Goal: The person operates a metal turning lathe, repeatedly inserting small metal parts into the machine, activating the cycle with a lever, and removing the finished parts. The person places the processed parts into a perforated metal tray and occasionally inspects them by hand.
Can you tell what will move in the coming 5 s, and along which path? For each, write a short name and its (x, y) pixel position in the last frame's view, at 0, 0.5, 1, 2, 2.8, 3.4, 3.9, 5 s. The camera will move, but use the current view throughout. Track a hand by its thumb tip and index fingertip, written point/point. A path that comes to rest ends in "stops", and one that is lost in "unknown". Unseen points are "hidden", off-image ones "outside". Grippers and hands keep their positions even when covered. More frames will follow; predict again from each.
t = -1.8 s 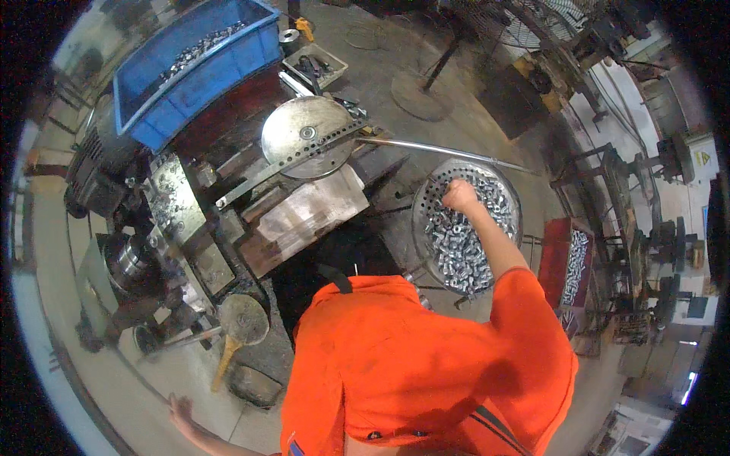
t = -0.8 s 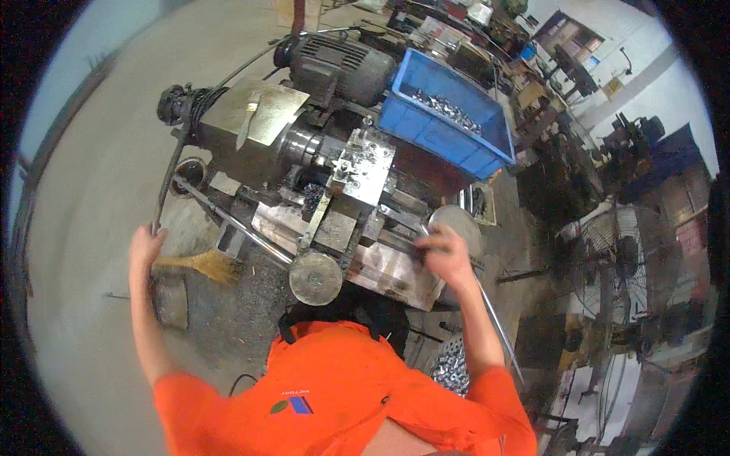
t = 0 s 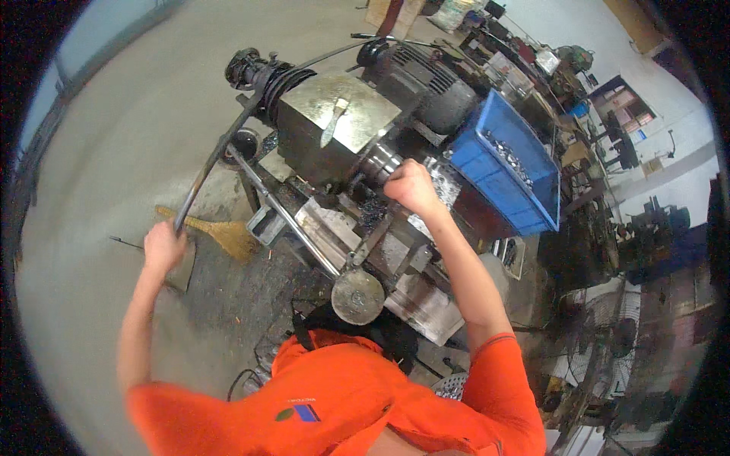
straight steel feed lever on a large disc: (499, 372) (499, 372) (499, 372) (495, 356) (451, 369) (505, 359) (504, 367) (504, 367)
long steel chuck lever: (189, 202) (155, 161) (159, 182) stops
steel lathe tool slide block: (437, 192) (437, 192) (437, 192) (437, 199) (448, 206) (452, 207) (467, 208) (467, 208)
small shiny metal part: (391, 178) (411, 182) (409, 182) (409, 182) (409, 182) (409, 182) (409, 182) (393, 171)
left hand: (174, 229)/(167, 229) (142, 176)/(139, 171) (246, 225)/(245, 214) (267, 163)/(266, 178) (258, 170)/(257, 174) (261, 175)/(260, 182) (254, 221)/(243, 214) (166, 156)/(161, 151)
right hand: (393, 188)/(395, 185) (411, 203)/(410, 188) (513, 336)/(514, 329) (490, 372)/(493, 376) (429, 397)/(427, 391) (502, 369)/(511, 365) (436, 373)/(442, 363) (393, 196)/(397, 181)

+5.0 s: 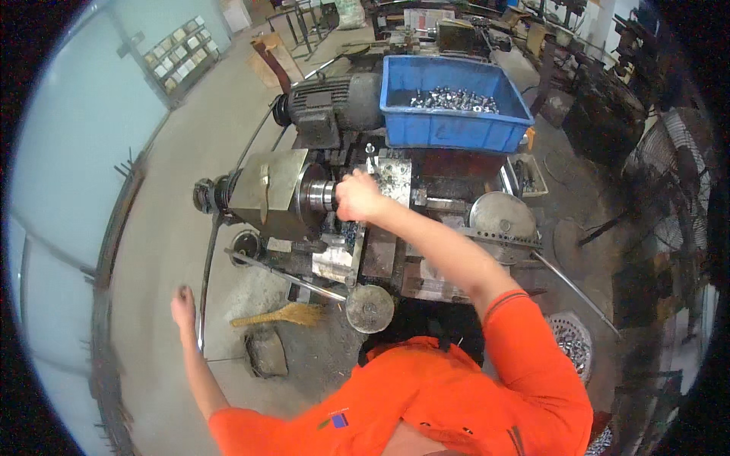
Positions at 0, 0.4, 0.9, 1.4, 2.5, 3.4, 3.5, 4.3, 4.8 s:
long steel chuck lever: (203, 306) (222, 295) (224, 278) (224, 276) (224, 276) (228, 304) (227, 304) (193, 294) (203, 305)
steel lathe tool slide block: (389, 185) (389, 185) (389, 185) (402, 192) (388, 186) stops
small shiny metal part: hidden hidden hidden hidden (558, 333) (351, 194) (349, 192) (345, 193) (344, 197)
left hand: (199, 285)/(195, 284) (234, 311)/(222, 313) (233, 298)/(235, 294) (218, 297)/(223, 292) (230, 295)/(232, 293) (238, 322)/(230, 324) (239, 321)/(231, 324) (190, 311)/(189, 311) (282, 294)/(274, 291)
right hand: (353, 213)/(351, 200) (349, 209)/(351, 200) (448, 155)/(437, 130) (570, 295)/(571, 282) (558, 328)/(557, 329) (361, 210)/(356, 202) (357, 207)/(355, 201) (346, 200)/(349, 195) (459, 218)/(452, 208)

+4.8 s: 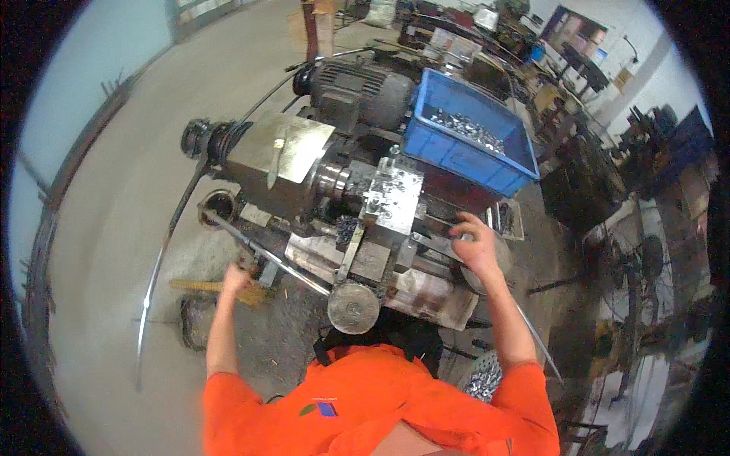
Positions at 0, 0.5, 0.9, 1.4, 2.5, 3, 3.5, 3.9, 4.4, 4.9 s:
straight steel feed lever on a large disc: (534, 334) (532, 329) (495, 355) (479, 355) (526, 342) (531, 355) (533, 347) stops
long steel chuck lever: (157, 262) (157, 262) (157, 262) (157, 262) (157, 262) (157, 262) (157, 262) (157, 262) (161, 246) (188, 249)
left hand: (244, 269)/(235, 263) (239, 257)/(235, 250) (239, 224)/(238, 234) (240, 225)/(239, 240) (256, 267)/(247, 262) (258, 265)/(255, 261) (219, 251)/(217, 250) (143, 261)/(143, 264) (152, 257)/(154, 269) (195, 268)/(186, 266)
right hand: (458, 242)/(454, 231) (531, 339)/(538, 330) (492, 378)/(488, 376) (468, 385)/(460, 376) (513, 347)/(525, 341) (510, 348)/(524, 341) (465, 261)/(477, 230) (364, 205)/(359, 189) (345, 206)/(349, 195) (363, 197)/(366, 188)

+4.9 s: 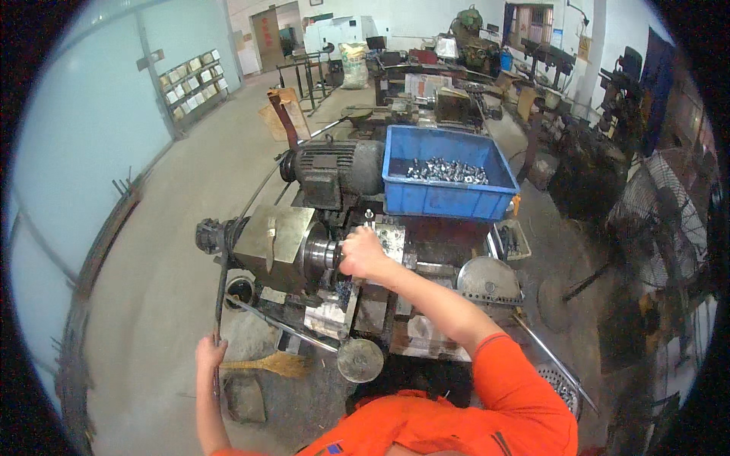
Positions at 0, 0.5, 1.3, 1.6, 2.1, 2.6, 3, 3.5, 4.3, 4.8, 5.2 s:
straight steel feed lever on a large disc: (555, 360) (554, 356) (551, 352) (548, 347) (543, 332) (537, 325) (543, 323) (554, 359) stops
long steel chuck lever: (218, 328) (222, 329) (223, 328) (223, 329) (218, 338) (218, 342) (224, 333) (214, 326) (205, 313) (223, 309) (256, 338)
left hand: (227, 344)/(219, 343) (231, 331)/(231, 334) (229, 334)/(229, 336) (228, 333)/(226, 333) (226, 331)/(224, 330) (227, 331)/(226, 330) (230, 329)/(232, 333) (214, 337)/(208, 335) (213, 328)/(212, 329) (229, 332)/(224, 317) (487, 449)/(505, 425)
right hand: (352, 262)/(355, 254) (440, 214)/(437, 188) (554, 321)/(551, 323) (551, 322)/(553, 321) (548, 316)/(552, 317) (546, 315)/(551, 316) (551, 317)/(555, 318) (539, 330)/(540, 328) stops

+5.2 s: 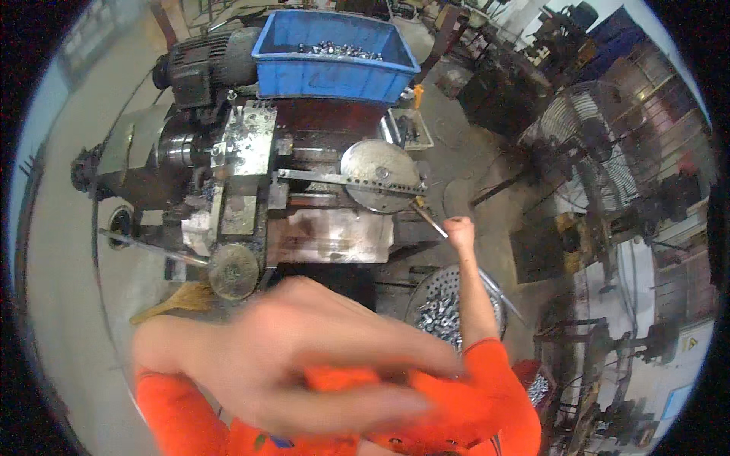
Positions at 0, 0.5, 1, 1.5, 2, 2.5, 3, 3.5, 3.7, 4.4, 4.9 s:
straight steel feed lever on a large disc: (470, 262) (475, 265) (464, 252) (462, 244) (468, 254) (471, 264) (467, 265) (467, 261) (467, 261) (467, 261) hidden
long steel chuck lever: (99, 302) (99, 302) (99, 302) (99, 302) (99, 302) (99, 302) (99, 302) (99, 302) (99, 302) (99, 302) (86, 322)
small shiny metal part: hidden hidden hidden hidden hidden hidden hidden (446, 301) (438, 299) (439, 255) (217, 141)
left hand: (387, 422)/(413, 372) outside/(472, 443) (424, 443)/(449, 417) (360, 386)/(373, 363) (368, 387)/(383, 364) (421, 412)/(450, 381) (219, 222)/(224, 202) (163, 221)/(162, 216) (167, 225)/(165, 218) (122, 236)/(122, 228) (123, 327)/(115, 325)
right hand: (446, 222)/(447, 220) (448, 224)/(448, 221) (448, 221)/(449, 219) (451, 220)/(453, 219) (448, 222)/(450, 218) (445, 223)/(445, 222) (452, 239)/(456, 226) (443, 306)/(445, 298) (435, 307)/(437, 301) (453, 271)/(440, 263) (251, 167)/(225, 152)

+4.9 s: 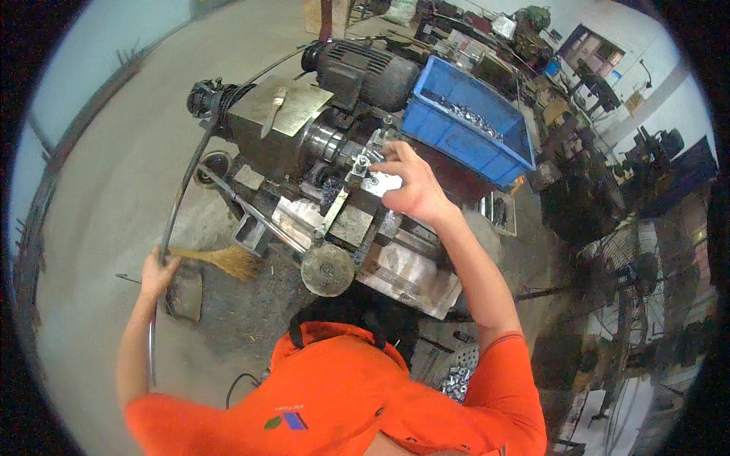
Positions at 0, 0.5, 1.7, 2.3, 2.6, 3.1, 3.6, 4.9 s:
straight steel feed lever on a large disc: hidden hidden hidden (492, 347) (462, 347) (461, 347) (528, 331) (532, 326)
long steel chuck lever: (167, 237) (164, 234) (147, 207) stops
small shiny metal part: (374, 156) (345, 150) stops
left hand: (173, 256)/(164, 249) (169, 255)/(161, 254) (237, 240)/(232, 232) (218, 182)/(218, 187) (227, 184)/(225, 182) (225, 183)/(223, 186) (223, 185)/(227, 192) (140, 195)/(134, 190)
right hand: (395, 194)/(378, 169) (350, 171)/(342, 160) (492, 292)/(495, 280) (490, 372)/(496, 369) (447, 383)/(448, 380) (448, 382)/(453, 377) (513, 329)/(533, 317) (341, 171)/(346, 159)

